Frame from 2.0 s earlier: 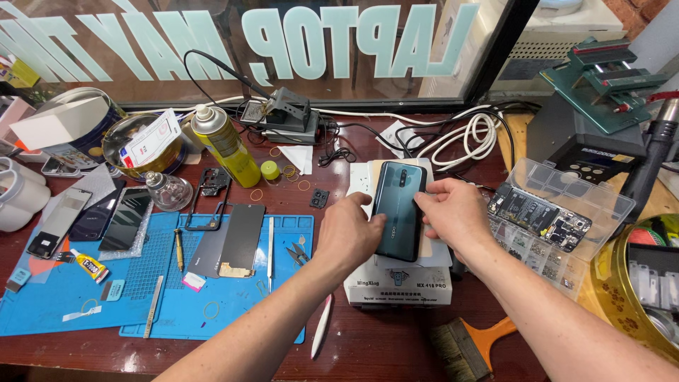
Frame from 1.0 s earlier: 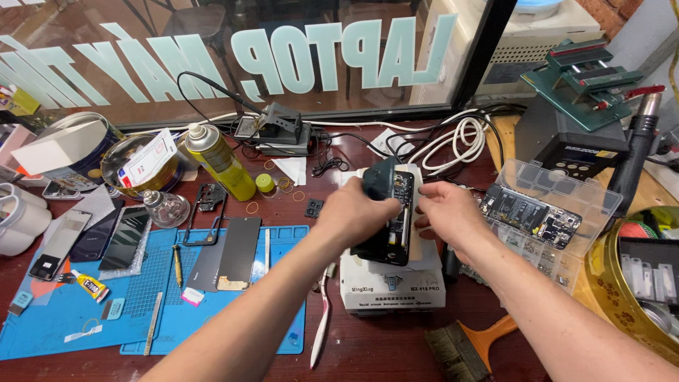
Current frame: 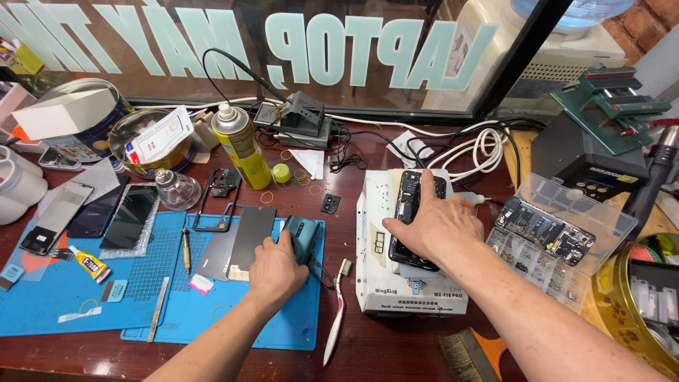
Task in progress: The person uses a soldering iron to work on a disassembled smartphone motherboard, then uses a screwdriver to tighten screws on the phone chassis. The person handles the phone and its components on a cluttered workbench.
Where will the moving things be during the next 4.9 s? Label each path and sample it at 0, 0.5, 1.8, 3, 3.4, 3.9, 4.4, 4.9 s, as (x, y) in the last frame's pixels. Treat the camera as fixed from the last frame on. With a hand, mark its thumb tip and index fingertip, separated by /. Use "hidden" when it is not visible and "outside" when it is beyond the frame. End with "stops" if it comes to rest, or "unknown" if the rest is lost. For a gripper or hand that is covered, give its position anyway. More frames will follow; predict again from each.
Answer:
black smartphone chassis: (417, 220) (441, 191) (424, 163) (416, 194) (418, 196) (427, 193) (428, 194) (421, 193)
left hand: (302, 272)/(286, 242) (366, 199)/(354, 191) (389, 158)/(403, 150) (383, 179)/(411, 191) (386, 197)/(405, 200) (394, 193)/(410, 194) (393, 195)/(412, 195) (387, 197)/(405, 195)
right hand: (384, 225)/(431, 172) (435, 174)/(447, 156) (440, 180)/(432, 160) (457, 144)/(447, 154) (458, 161)/(437, 162) (469, 159)/(449, 160) (458, 172)/(441, 175) (441, 201)/(425, 175)

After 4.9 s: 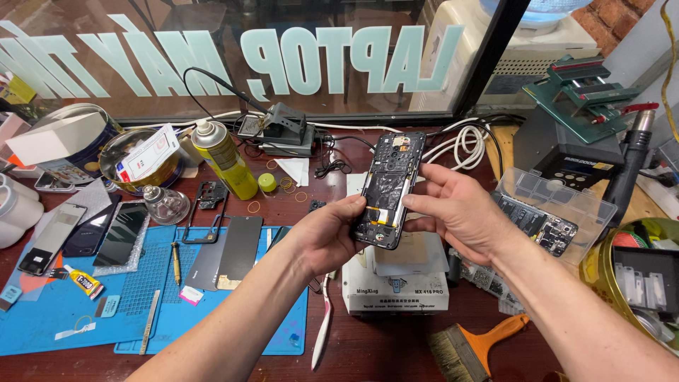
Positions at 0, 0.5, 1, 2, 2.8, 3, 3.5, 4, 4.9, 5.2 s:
black smartphone chassis: (389, 190) (387, 190) (386, 219) (387, 219) (381, 220) stops
black electric screwdriver: (454, 261) (454, 261) (454, 261) (533, 228) (235, 273) (184, 279) (470, 289) hidden (524, 270) (497, 246)
left hand: (362, 196)/(380, 193) (360, 194)/(379, 193) (369, 218)/(373, 218) (386, 186)/(366, 169) (367, 154)/(372, 164) (366, 161)/(367, 167) (369, 193)/(367, 204) (370, 185)/(360, 196) (374, 193)/(382, 195) (320, 164)/(326, 165)
right hand: (408, 196)/(394, 172) (404, 196)/(391, 172) (462, 219)/(466, 217) (480, 203)/(481, 224) (373, 216)/(374, 212) (384, 220)/(375, 220) (438, 242)/(417, 223) (506, 253)/(470, 224) (435, 228)/(422, 215) (465, 199)/(455, 190)

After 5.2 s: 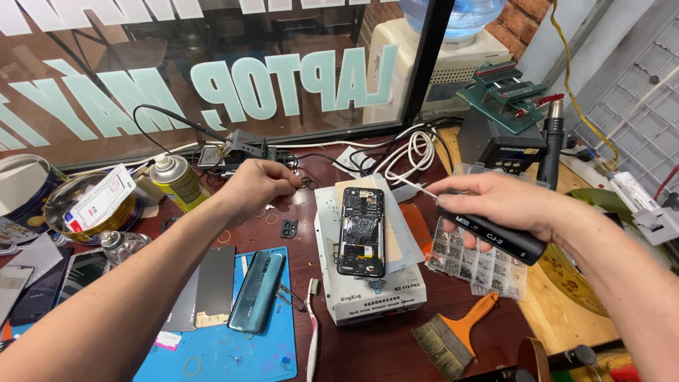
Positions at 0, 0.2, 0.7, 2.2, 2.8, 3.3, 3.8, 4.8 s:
black smartphone chassis: (362, 231) (362, 231) (364, 236) (366, 236) (366, 236) (375, 235) stops
black electric screwdriver: (490, 230) (463, 246) (431, 268) (424, 267) (451, 242) (451, 218) (444, 208) (469, 227)
left hand: (298, 186)/(304, 186) (314, 188)/(302, 175) (391, 224)/(355, 196) (392, 224)/(357, 193) (393, 225)/(357, 193) (397, 226)/(352, 201) stops
right hand: (439, 200)/(428, 193) (424, 217)/(426, 214) (405, 233)/(400, 214) (398, 236)/(391, 214) (413, 222)/(394, 201) (408, 212)/(390, 196) (405, 207)/(383, 193) (427, 214)/(407, 198)

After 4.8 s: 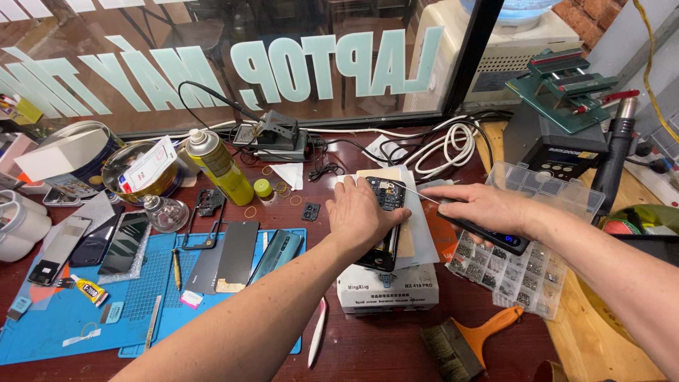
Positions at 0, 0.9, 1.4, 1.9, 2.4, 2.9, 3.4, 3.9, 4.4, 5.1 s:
black electric screwdriver: (483, 228) (481, 250) (468, 269) (460, 266) (461, 262) (486, 234) (485, 231) (480, 247) (482, 236) (461, 180)
left hand: (408, 217)/(363, 188) (406, 218)/(363, 189) (407, 217)/(362, 189) (406, 218)/(362, 190) (407, 218)/(362, 188) (406, 217)/(362, 189) (406, 217)/(362, 189) (406, 217)/(361, 187) (364, 227)/(348, 229) (375, 231)/(364, 237)
right hand: (438, 210)/(420, 192) (442, 223)/(428, 202) (436, 235)/(425, 212) (431, 233)/(424, 210) (429, 230)/(422, 207) (439, 218)/(418, 190) (445, 220)/(430, 196) (436, 225)/(427, 201) (436, 212)/(427, 192) (411, 186)/(393, 181)

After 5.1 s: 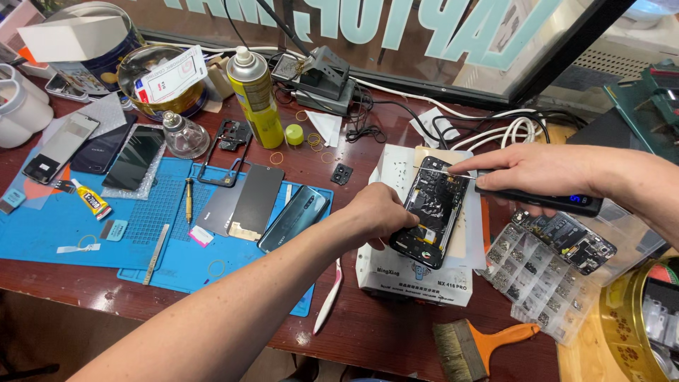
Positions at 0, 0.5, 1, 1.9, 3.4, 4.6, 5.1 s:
black electric screwdriver: (539, 194) (542, 191) (546, 191) (546, 205) (562, 237) (547, 207) (535, 211)
left hand: (418, 222)/(402, 224) (418, 222)/(400, 223) (419, 223)/(401, 224) (416, 223)/(399, 225) (414, 223)/(399, 225) (409, 160)/(412, 160) (365, 195)/(352, 189)
right hand: (477, 185)/(453, 173) (481, 182)/(454, 172) (485, 178)/(458, 165) (485, 186)/(464, 174) (506, 204)/(491, 185) (477, 190)/(446, 167) (468, 208)/(439, 189)

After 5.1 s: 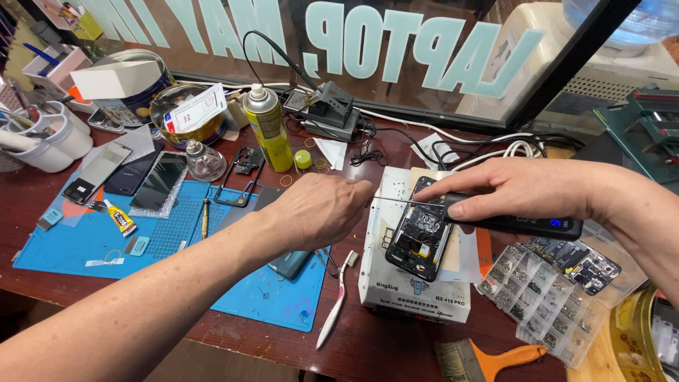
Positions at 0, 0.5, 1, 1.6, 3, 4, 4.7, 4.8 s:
black smartphone chassis: (422, 228) (422, 228) (422, 228) (424, 223) (420, 209) stops
black electric screwdriver: (513, 218) (505, 198) (538, 208) (481, 221) (496, 267) (505, 266) stops
left hand: (359, 207)/(347, 201) (351, 173)/(339, 168) (315, 163)/(320, 174) (407, 250)/(386, 251) (394, 223)/(383, 221) stops
right hand: (451, 216)/(427, 201) (427, 191)/(391, 167) (463, 197)/(436, 170) (448, 217)/(453, 177) (447, 237)/(425, 211) (456, 235)/(430, 212) stops

